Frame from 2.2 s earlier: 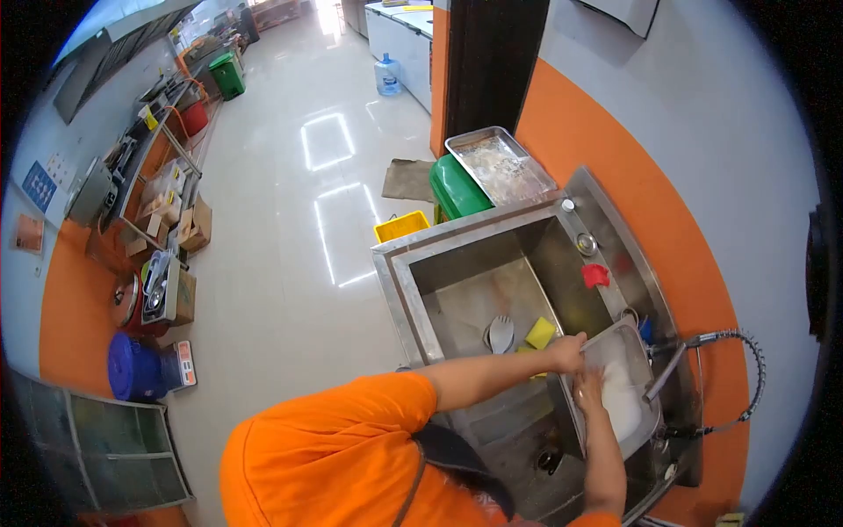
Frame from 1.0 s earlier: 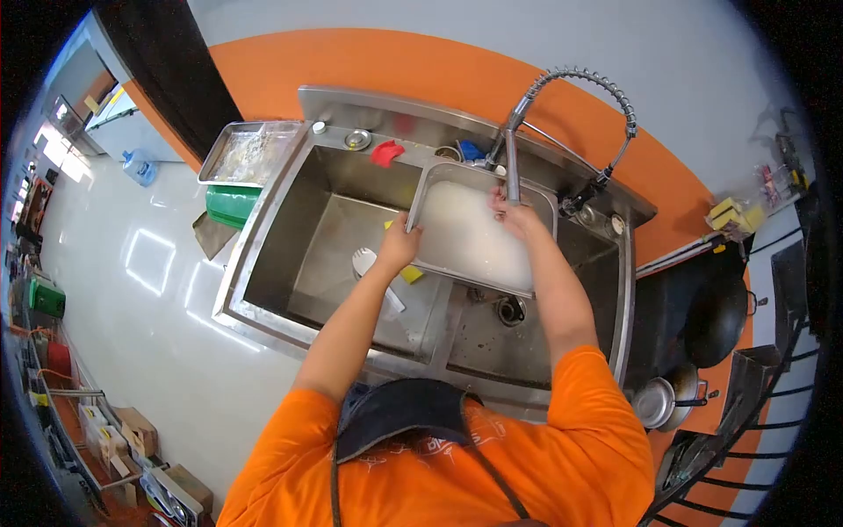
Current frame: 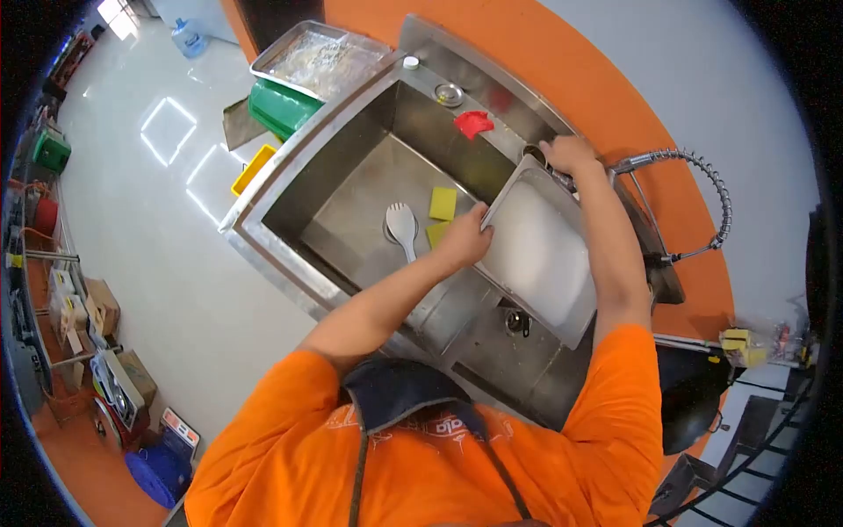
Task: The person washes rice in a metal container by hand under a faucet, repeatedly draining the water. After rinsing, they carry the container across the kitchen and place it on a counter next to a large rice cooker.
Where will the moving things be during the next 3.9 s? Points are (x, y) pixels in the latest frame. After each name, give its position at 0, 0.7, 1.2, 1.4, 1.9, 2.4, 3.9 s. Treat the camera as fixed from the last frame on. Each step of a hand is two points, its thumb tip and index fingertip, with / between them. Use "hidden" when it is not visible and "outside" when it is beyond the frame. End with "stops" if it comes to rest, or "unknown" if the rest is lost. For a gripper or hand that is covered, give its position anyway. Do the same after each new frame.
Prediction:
rectangular metal container of rice: (540, 253) (515, 254) (464, 292) (455, 316) (472, 336) stops
left hand: (490, 230)/(483, 219) (445, 248)/(436, 230) (387, 272)/(392, 265) (382, 277)/(392, 280) (407, 294)/(413, 292) (405, 299)/(412, 300) (401, 295)/(411, 293)
right hand: (545, 148)/(558, 153) (594, 295)/(583, 290) (538, 337)/(538, 333) (533, 373)/(534, 368) (544, 407)/(546, 404) (554, 407)/(552, 401) (555, 402)/(557, 397)

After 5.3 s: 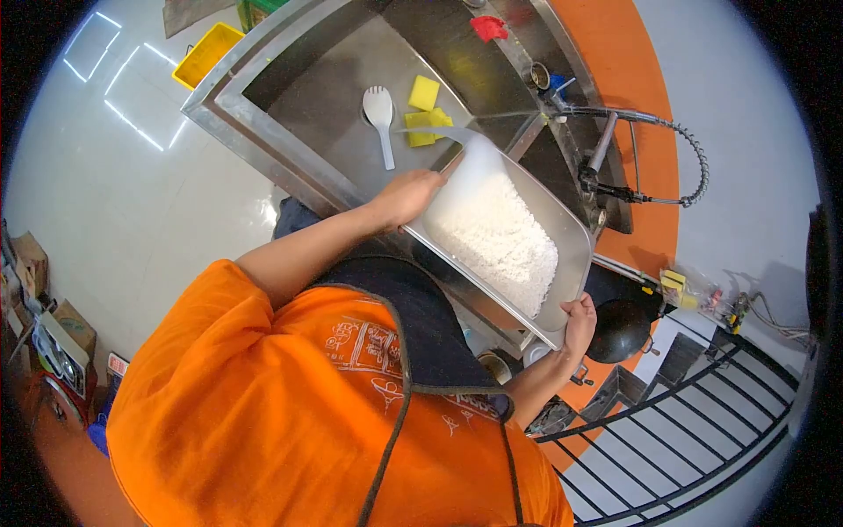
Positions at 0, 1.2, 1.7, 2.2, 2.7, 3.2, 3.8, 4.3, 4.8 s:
left hand: (438, 183)/(436, 185) (435, 192)/(439, 189) (435, 190)/(439, 191) (440, 196)/(441, 210) (440, 193)/(443, 208) (445, 191)/(444, 197) (443, 191)/(444, 200) stops
right hand: (569, 304)/(573, 301) (573, 307)/(578, 303) (577, 308)/(578, 304) (576, 303)/(578, 301) (576, 301)/(577, 297) (579, 300)/(579, 294) (584, 297)/(585, 289) stops

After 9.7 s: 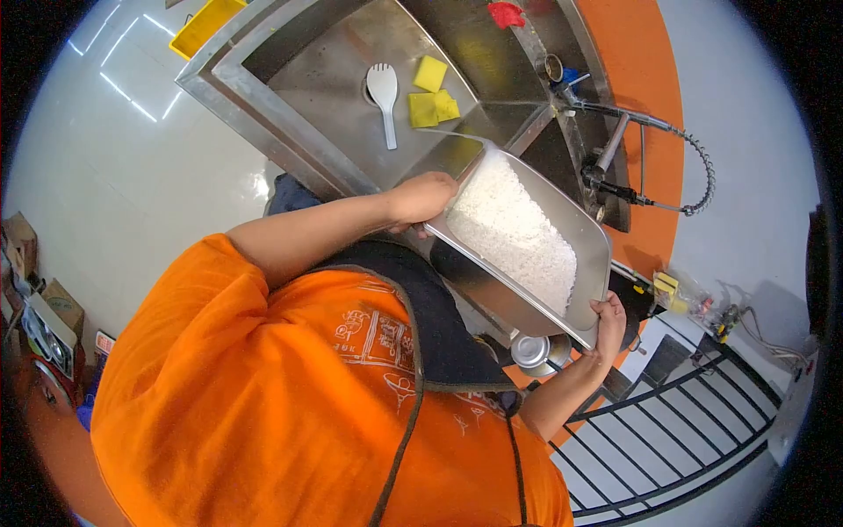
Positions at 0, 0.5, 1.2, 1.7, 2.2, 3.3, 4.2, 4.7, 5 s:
rectangular metal container of rice: (519, 242) (519, 244) (519, 243) (519, 243) (518, 244) (517, 247) hidden hidden (47, 252)
left hand: (455, 188)/(453, 204) (455, 188)/(454, 203) (457, 195)/(457, 209) (459, 193)/(457, 208) (458, 191)/(458, 208) (489, 225)/(470, 226) unknown
right hand: (596, 303)/(598, 296) (596, 304)/(598, 298) (596, 302)/(596, 293) (595, 301)/(596, 292) (594, 301)/(596, 292) (534, 292)/(537, 280) unknown

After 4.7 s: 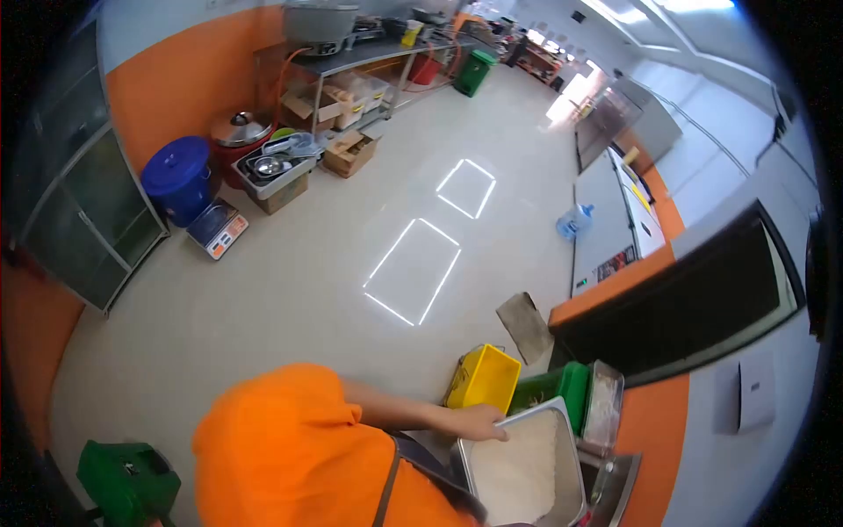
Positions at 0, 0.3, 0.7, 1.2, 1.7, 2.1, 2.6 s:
rectangular metal container of rice: hidden (494, 351) (460, 193) (420, 104) (420, 61) (404, 43) (389, 38)

